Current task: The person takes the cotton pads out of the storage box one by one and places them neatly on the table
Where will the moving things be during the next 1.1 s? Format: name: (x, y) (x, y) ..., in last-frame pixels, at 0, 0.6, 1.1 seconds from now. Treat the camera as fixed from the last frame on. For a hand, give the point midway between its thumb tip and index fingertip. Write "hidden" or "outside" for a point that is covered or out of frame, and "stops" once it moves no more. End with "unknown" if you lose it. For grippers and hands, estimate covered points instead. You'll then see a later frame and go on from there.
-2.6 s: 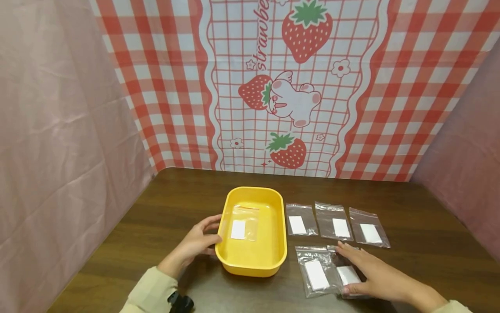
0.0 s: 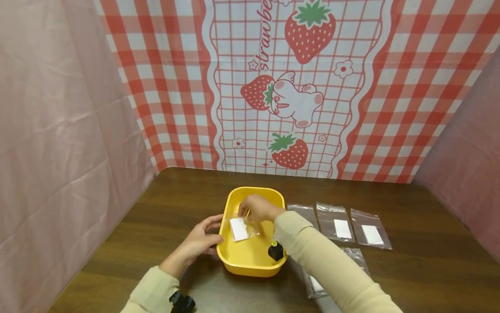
clear zip bag with white cotton pad: (241, 228) (262, 214) (344, 247)
right hand: (248, 217) (271, 204) (350, 234)

